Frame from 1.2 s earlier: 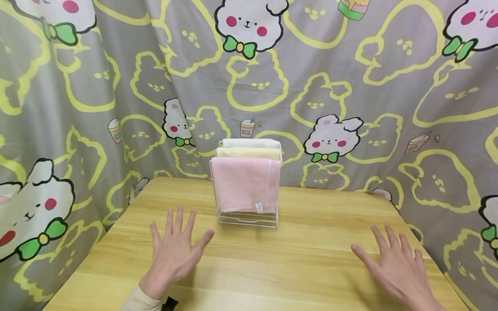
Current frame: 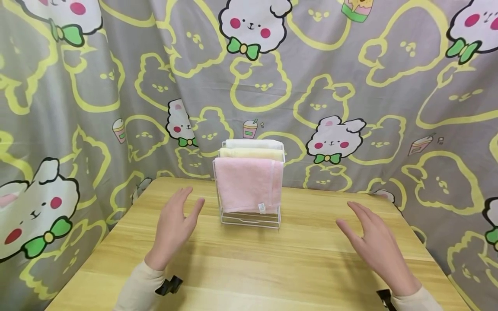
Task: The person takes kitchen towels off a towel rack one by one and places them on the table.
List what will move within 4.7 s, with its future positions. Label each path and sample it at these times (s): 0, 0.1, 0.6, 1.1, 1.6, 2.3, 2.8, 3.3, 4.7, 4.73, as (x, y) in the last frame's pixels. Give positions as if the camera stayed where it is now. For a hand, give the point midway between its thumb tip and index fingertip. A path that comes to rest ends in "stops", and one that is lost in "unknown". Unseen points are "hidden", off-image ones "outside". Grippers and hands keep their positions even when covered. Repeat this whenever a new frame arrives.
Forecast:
left hand: (196, 194) (196, 191) (203, 178) (207, 174) (211, 174) (213, 173) (214, 174) stops
right hand: (345, 212) (342, 207) (315, 186) (294, 168) (270, 156) (251, 157) (246, 160) (245, 162) (248, 156) (249, 156)

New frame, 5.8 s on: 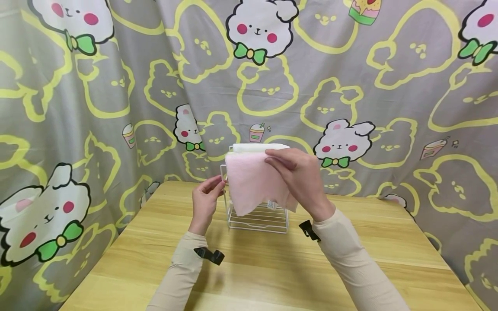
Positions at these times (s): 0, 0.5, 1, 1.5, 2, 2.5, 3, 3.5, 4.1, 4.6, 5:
pink towel: (261, 181) (264, 180) (266, 182) (266, 200) (266, 217) (271, 231) (268, 249) (266, 260) (268, 254) stops
right hand: (266, 157) (273, 154) (276, 155) (276, 167) (275, 191) (279, 207) (273, 225) (270, 233) (270, 225) stops

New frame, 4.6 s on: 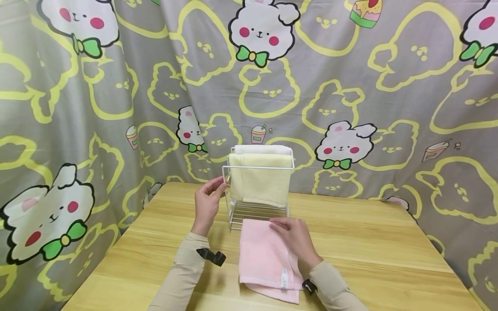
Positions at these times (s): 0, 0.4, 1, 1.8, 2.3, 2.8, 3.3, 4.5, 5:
right hand: (270, 226) (269, 225) (268, 233) (283, 228) (286, 206) (287, 175) (274, 158) (261, 155) (263, 157)

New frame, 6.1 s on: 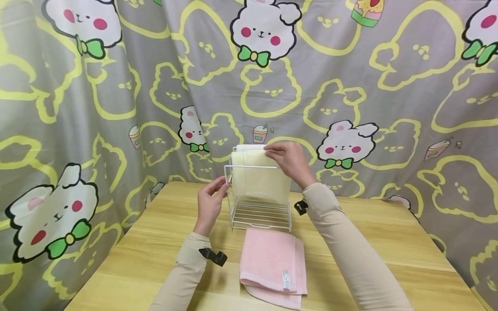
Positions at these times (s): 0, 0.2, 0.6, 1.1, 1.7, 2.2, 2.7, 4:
yellow towel: (262, 177) (262, 176) (264, 173) (262, 163) (266, 153) (271, 154) (281, 165) (321, 208)
right hand: (264, 151) (266, 150) (268, 146) (270, 140) (280, 134) (293, 138) (310, 138) (343, 176)

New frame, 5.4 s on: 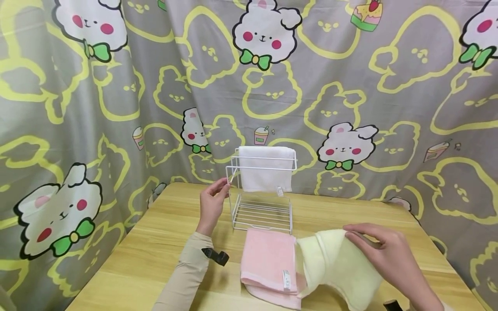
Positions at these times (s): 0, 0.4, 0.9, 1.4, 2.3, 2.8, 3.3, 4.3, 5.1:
yellow towel: (338, 263) (335, 262) (336, 266) (336, 271) (331, 272) stops
right hand: (348, 235) (342, 230) (341, 234) (339, 242) (340, 241) (345, 232) (348, 209) (327, 159) (285, 142)

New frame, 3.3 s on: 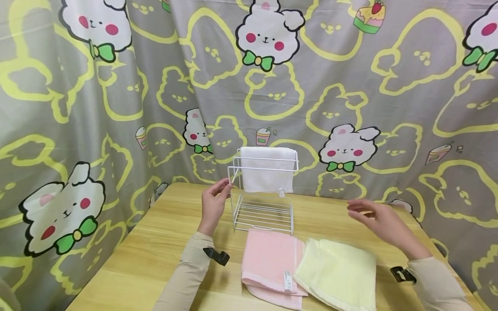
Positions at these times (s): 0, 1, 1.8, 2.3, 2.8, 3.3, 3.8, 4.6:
right hand: (350, 210) (329, 160) (287, 143) (274, 149) (273, 150) (275, 151) (276, 147) (279, 138)

